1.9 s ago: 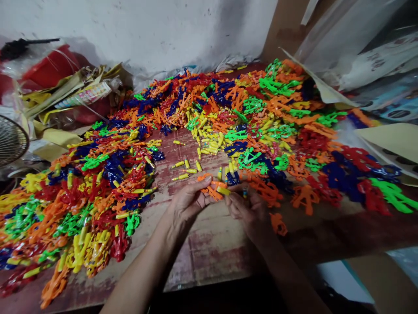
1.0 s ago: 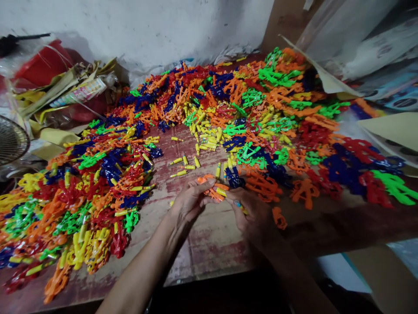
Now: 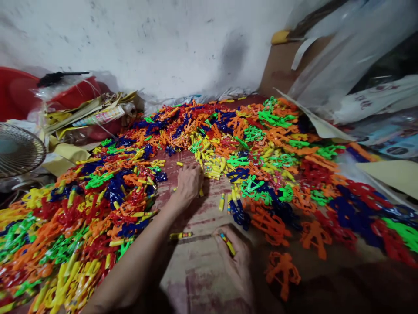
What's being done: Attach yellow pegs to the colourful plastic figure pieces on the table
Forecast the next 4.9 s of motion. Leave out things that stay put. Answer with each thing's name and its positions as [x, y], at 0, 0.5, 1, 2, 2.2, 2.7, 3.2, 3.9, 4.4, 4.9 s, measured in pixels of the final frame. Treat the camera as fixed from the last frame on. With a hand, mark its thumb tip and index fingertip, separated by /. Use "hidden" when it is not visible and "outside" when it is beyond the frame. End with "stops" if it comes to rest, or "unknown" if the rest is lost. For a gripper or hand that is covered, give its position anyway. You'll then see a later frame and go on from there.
yellow peg with blue tip: [229, 244] [228, 244] [250, 227] [230, 220] [226, 219] [227, 227] [228, 236] hidden hidden hidden
dark blue plastic figure: [239, 214] [239, 214] [239, 214] [210, 221] [209, 223] [215, 232] [216, 238] hidden hidden hidden
yellow peg: hidden hidden hidden hidden hidden hidden hidden hidden [220, 201] [253, 229]
left hand: [203, 176]/[202, 177] [209, 178]/[210, 178] [216, 186]/[219, 186] [215, 219]/[219, 224] [218, 224]/[218, 226] [221, 232]/[219, 233] [224, 242]/[224, 243] [135, 196]/[134, 193] [192, 195]/[195, 196] [222, 165]/[222, 161]
right hand: [219, 234]/[214, 238] [220, 235]/[215, 238] [244, 223]/[240, 223] [235, 209]/[233, 215] [231, 215]/[229, 217] [234, 227]/[230, 227] [232, 229]/[235, 241] [227, 209]/[221, 207] [224, 205]/[218, 202] [252, 231]/[244, 222]

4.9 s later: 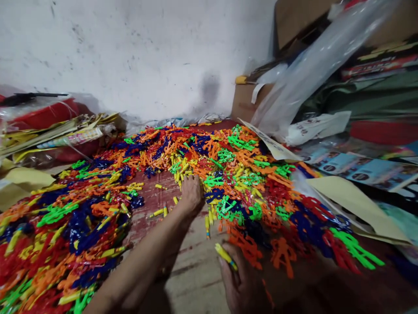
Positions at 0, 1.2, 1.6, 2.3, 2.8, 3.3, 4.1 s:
yellow peg: [224, 255] hidden hidden hidden [207, 232] [204, 227] [200, 220]
left hand: [199, 185]/[199, 182] [169, 163]/[161, 153] unknown

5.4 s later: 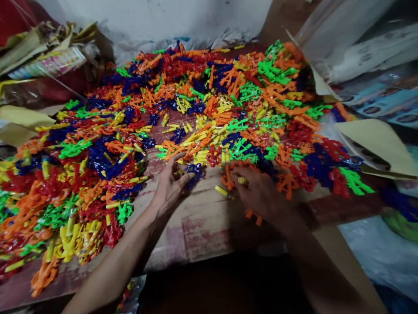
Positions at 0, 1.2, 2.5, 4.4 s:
dark blue plastic figure: [193, 174] [194, 175] [160, 169] hidden
yellow peg: [222, 191] [204, 180] [168, 181] hidden
yellow peg: [242, 180] [230, 191] [202, 198] hidden
left hand: [197, 174]/[188, 158] [190, 168]/[199, 166] [167, 161]/[163, 160] [206, 178]/[201, 174]
right hand: [234, 177]/[230, 178] [210, 181]/[208, 180] [191, 192]/[195, 183] [226, 157]/[228, 159]

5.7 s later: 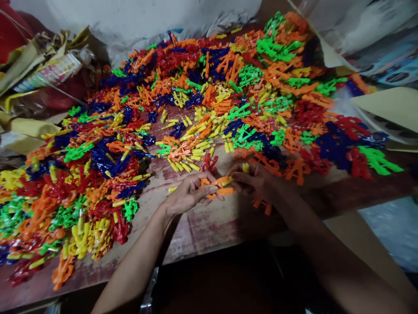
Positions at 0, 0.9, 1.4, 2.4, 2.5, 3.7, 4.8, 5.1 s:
orange plastic figure: [263, 205] [263, 198] [263, 196] [219, 182] [216, 184] [176, 181] hidden hidden
yellow peg: [246, 167] [246, 172] [285, 195] [238, 183] [242, 179] [193, 173] hidden hidden
yellow peg with red label: [173, 189] [173, 189] [173, 189] [173, 189] [173, 189] hidden [225, 179] [224, 155]
orange plastic figure: hidden hidden hidden hidden hidden hidden [174, 139] [197, 159]
right hand: [230, 175]/[230, 180] [224, 176]/[230, 186] [272, 193]/[277, 193] [240, 186]/[235, 183] [244, 180]/[240, 178] [233, 191]/[232, 170] [227, 184]/[220, 180] [235, 162]/[230, 162]

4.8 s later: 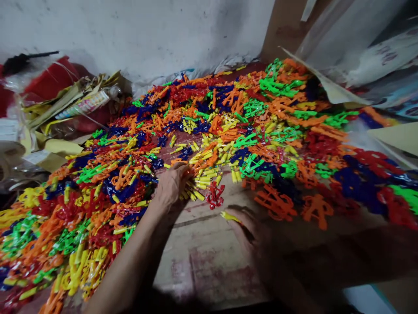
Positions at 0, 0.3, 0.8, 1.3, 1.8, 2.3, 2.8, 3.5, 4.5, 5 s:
yellow peg with red label: [229, 216] [228, 191] [226, 211] [234, 218] [235, 226] [238, 230] [238, 229] hidden hidden hidden
orange plastic figure: [180, 166] [200, 191] [214, 216] [223, 222] [223, 230] [225, 233] [226, 232] [129, 176] hidden hidden
yellow plastic figure: hidden hidden hidden hidden hidden hidden hidden hidden [193, 174] [204, 195]
left hand: [189, 172]/[190, 172] [206, 190]/[205, 188] [223, 222]/[222, 214] [234, 229]/[225, 228] [232, 238]/[225, 234] [232, 236]/[232, 236] [238, 239]/[230, 235] [137, 172]/[136, 165] [191, 168]/[188, 172] [207, 198]/[209, 203]
right hand: [233, 221]/[225, 215] [240, 199]/[235, 197] [230, 205]/[231, 209] [235, 208]/[245, 222] [236, 216]/[245, 226] [241, 217]/[252, 233] [237, 218]/[256, 239] [233, 190]/[224, 190] [226, 183]/[221, 184] [222, 188]/[218, 190]

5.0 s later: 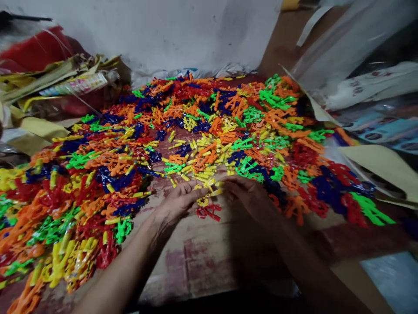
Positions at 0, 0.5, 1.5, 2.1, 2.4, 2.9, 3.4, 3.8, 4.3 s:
yellow plastic figure: [208, 188] [218, 206] hidden hidden hidden hidden hidden hidden hidden
green plastic figure: [173, 168] [173, 168] [180, 168] [187, 167] [177, 161] [195, 186] [213, 198] [212, 205] [203, 197]
yellow peg: hidden hidden hidden hidden hidden [225, 191] [223, 200] [223, 205] [219, 201]
left hand: [212, 191]/[211, 196] [223, 209]/[222, 211] [175, 167]/[175, 168] [186, 173]/[183, 166] [187, 162]/[178, 153] [199, 184]/[196, 182] [217, 196]/[215, 193] [218, 203]/[216, 200] [211, 192]/[204, 192]
right hand: [224, 183]/[219, 185] [231, 201]/[228, 203] [218, 206]/[217, 213] [233, 174]/[228, 176] [228, 169]/[225, 172] [225, 190]/[225, 189] [229, 200]/[227, 197] [227, 202]/[230, 196] [222, 204]/[226, 187]

